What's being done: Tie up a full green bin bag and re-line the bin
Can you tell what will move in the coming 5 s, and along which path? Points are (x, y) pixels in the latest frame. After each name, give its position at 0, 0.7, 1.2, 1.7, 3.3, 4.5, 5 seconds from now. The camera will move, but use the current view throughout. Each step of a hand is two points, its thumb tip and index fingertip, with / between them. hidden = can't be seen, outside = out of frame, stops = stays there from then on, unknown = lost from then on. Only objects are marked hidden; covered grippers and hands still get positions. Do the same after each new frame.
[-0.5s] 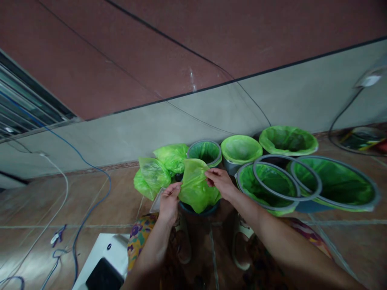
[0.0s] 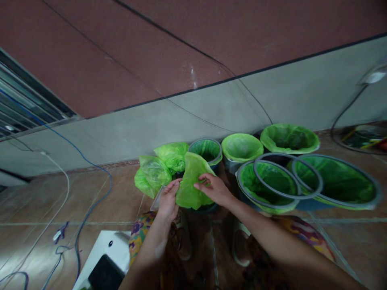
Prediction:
empty green bin bag: (194, 182) (198, 189) (206, 182) (205, 189) (205, 194) (190, 176) (195, 181)
left hand: (182, 182)/(182, 181) (176, 184)/(169, 179) (190, 191)/(187, 179) (187, 190)/(188, 189) (171, 182)/(171, 190) (138, 167)/(139, 170) (136, 183)/(139, 185)
right hand: (195, 184)/(198, 180) (197, 184)/(199, 188) (194, 183)/(201, 189) (198, 178)/(204, 185) (209, 179)/(206, 180) (232, 172)/(236, 173) (221, 161)/(224, 156)

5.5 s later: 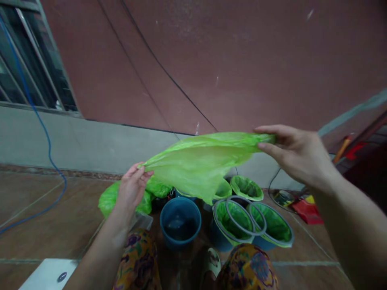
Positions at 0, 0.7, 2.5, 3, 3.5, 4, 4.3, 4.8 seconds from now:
empty green bin bag: (203, 161) (232, 205) (214, 197) (217, 199) (213, 191) (210, 183) (203, 209) (202, 220)
left hand: (149, 172)/(146, 170) (173, 206)/(174, 193) (173, 205)/(175, 198) (170, 209)/(171, 195) unknown
right hand: (253, 148)/(250, 139) (237, 231)/(228, 227) (255, 182)/(251, 186) (265, 190)/(261, 192) unknown

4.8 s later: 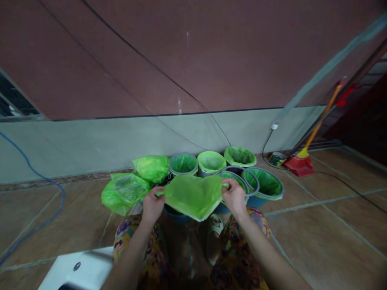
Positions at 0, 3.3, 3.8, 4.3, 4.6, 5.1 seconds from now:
empty green bin bag: (193, 196) (181, 197) (182, 199) (185, 199) (183, 199) (181, 194)
right hand: (223, 187)/(220, 185) (192, 191)/(188, 191) (193, 182)/(192, 185) (196, 181)/(195, 179) (190, 184)/(189, 179) (196, 180)/(196, 182)

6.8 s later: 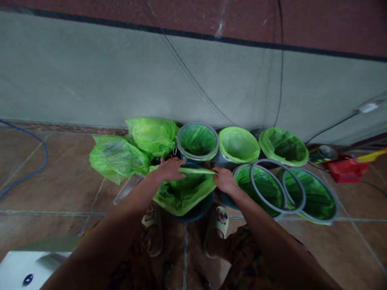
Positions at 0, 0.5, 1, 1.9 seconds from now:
left hand: (181, 175)/(184, 166) (170, 158)/(171, 160) (170, 173)/(170, 160) (173, 170)/(174, 166)

